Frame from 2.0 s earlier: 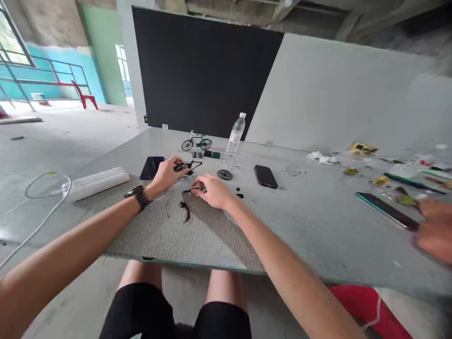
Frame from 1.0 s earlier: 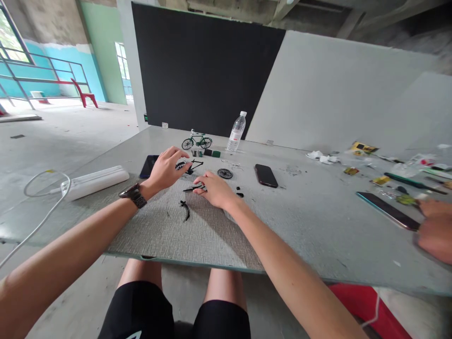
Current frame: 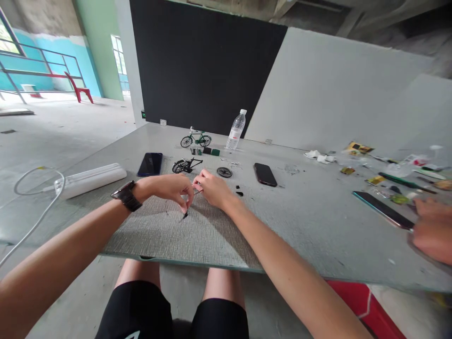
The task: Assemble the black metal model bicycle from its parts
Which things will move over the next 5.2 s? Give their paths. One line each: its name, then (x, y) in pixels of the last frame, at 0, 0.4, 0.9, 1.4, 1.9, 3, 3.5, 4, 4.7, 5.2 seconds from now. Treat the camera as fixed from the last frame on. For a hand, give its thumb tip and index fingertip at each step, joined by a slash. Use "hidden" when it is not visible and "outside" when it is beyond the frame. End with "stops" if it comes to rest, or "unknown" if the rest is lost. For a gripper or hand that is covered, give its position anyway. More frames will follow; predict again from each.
curved black mudguard: (186, 211) (190, 168) (198, 162) (197, 170) (199, 174) (204, 178) (203, 179) (202, 179) (203, 179) (199, 177)
black model bicycle front fork: (196, 186) (199, 166) (209, 158) (210, 157) (209, 165) (208, 165) (209, 165) (208, 165) (205, 167) (203, 168)
left hand: (189, 211)/(188, 211) (200, 168)/(196, 170) (200, 166)/(200, 165) (199, 172)/(201, 167) (202, 174)/(201, 167) (205, 180)/(202, 171) (202, 176)/(201, 164) (202, 177)/(199, 163) (200, 174)/(194, 149) (200, 172)/(203, 166)
right hand: (197, 185)/(197, 187) (202, 174)/(199, 177) (210, 159)/(207, 157) (210, 159)/(209, 159) (210, 160)/(209, 162) (208, 162)/(208, 165) (209, 161)/(210, 163) (207, 163)/(207, 164) (201, 169)/(198, 169) (202, 169)/(202, 167)

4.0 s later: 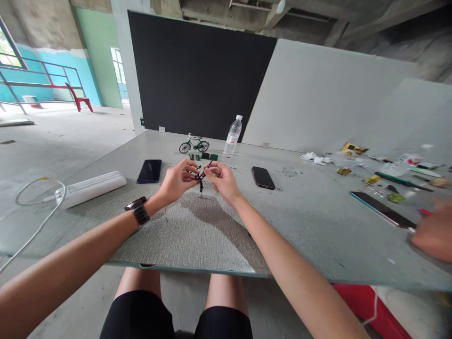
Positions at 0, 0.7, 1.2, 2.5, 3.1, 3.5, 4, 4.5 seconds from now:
black model bicycle front fork: (206, 170) (203, 172) (201, 173) (201, 170) (201, 174) (200, 174) (198, 174) (196, 172)
left hand: (200, 182)/(197, 168) (198, 180)/(192, 155) (198, 178)/(201, 171) (198, 177)/(199, 172) (201, 177)/(203, 168) (200, 179)/(200, 175) (202, 179)/(199, 174) (200, 178)/(196, 178)
right hand: (204, 168)/(205, 169) (198, 175)/(196, 175) (199, 174)/(200, 172) (208, 164)/(206, 171) (202, 170)/(199, 173) stops

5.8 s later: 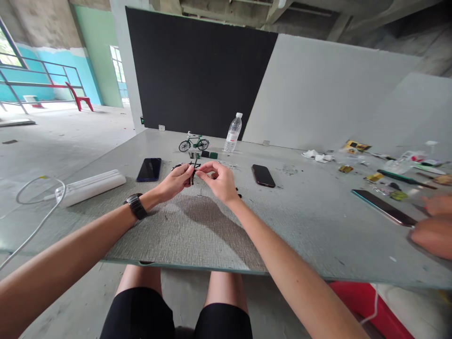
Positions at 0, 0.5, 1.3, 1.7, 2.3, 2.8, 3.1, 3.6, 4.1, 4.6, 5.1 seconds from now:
small screwdriver: (210, 173) (211, 172) (212, 171) (214, 169) (211, 178) (217, 173) (221, 170) (232, 181) (228, 183) stops
right hand: (196, 170)/(199, 171) (203, 164)/(201, 170) (204, 168)/(209, 169) (210, 164)/(208, 171) (210, 178)/(204, 181) (216, 175)/(210, 178) (222, 167)/(215, 170) (229, 180)/(223, 181) (227, 184)/(220, 185) (227, 183)/(220, 185) (225, 179)/(217, 181)

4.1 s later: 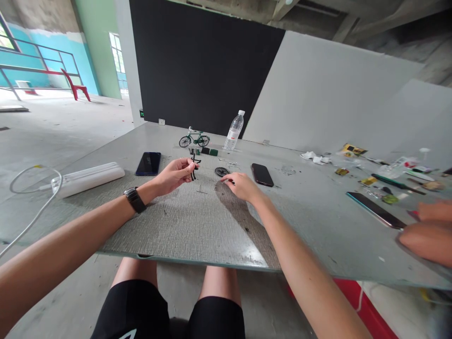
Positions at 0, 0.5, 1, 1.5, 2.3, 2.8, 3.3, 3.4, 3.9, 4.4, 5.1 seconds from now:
black model bicycle front fork: (194, 162) (194, 162) (194, 162) (195, 167) (197, 168) (196, 168) (196, 167) (196, 167) (196, 168) (197, 171) (198, 173)
small screwdriver: (227, 181) (227, 181) (226, 178) (213, 174) (208, 175) (208, 175) (208, 175) (208, 175) (209, 176) (210, 176) (212, 178)
left hand: (198, 164)/(193, 171) (198, 166)/(193, 171) (197, 164)/(194, 170) (199, 168)/(193, 174) (201, 169)/(194, 175) (201, 169)/(194, 176) (201, 169)/(194, 175) (201, 170)/(194, 175) (201, 172)/(194, 174) (200, 176)/(192, 175) (201, 177)/(194, 176)
right hand: (227, 181)/(219, 182) (227, 180)/(219, 182) (224, 176)/(217, 178) (210, 172)/(201, 170) (209, 176)/(198, 171) (207, 175)/(201, 172) (207, 176)/(204, 173) (208, 175)/(206, 172) (208, 175)/(207, 173) (209, 172)/(208, 173) (204, 176)/(205, 183)

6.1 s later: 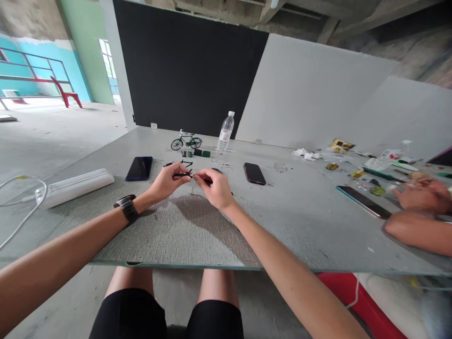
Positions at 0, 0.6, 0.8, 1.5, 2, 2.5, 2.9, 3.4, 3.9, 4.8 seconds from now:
small screwdriver: (203, 179) (204, 181) (203, 181) (205, 179) (220, 180) (220, 180) (222, 182) (221, 181) stops
right hand: (195, 177)/(193, 178) (194, 179)/(193, 179) (196, 179)/(193, 179) (197, 177)/(195, 178) (218, 183)/(217, 185) stops

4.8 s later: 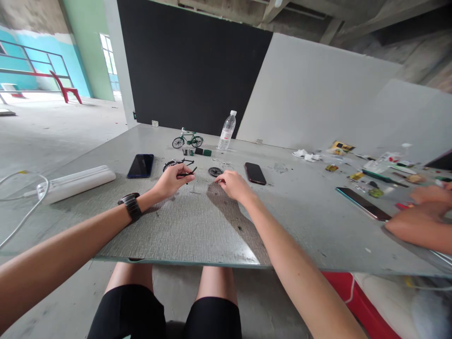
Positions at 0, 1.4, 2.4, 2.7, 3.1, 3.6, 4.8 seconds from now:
small screwdriver: (219, 182) (221, 180) (222, 181) (221, 181) (218, 176) (203, 177) (199, 174)
right hand: (220, 182)/(215, 183) (222, 181)/(216, 182) (222, 181)/(218, 182) (222, 181)/(217, 182) (216, 175)/(211, 176) (200, 176)/(192, 173) (200, 174)/(195, 173)

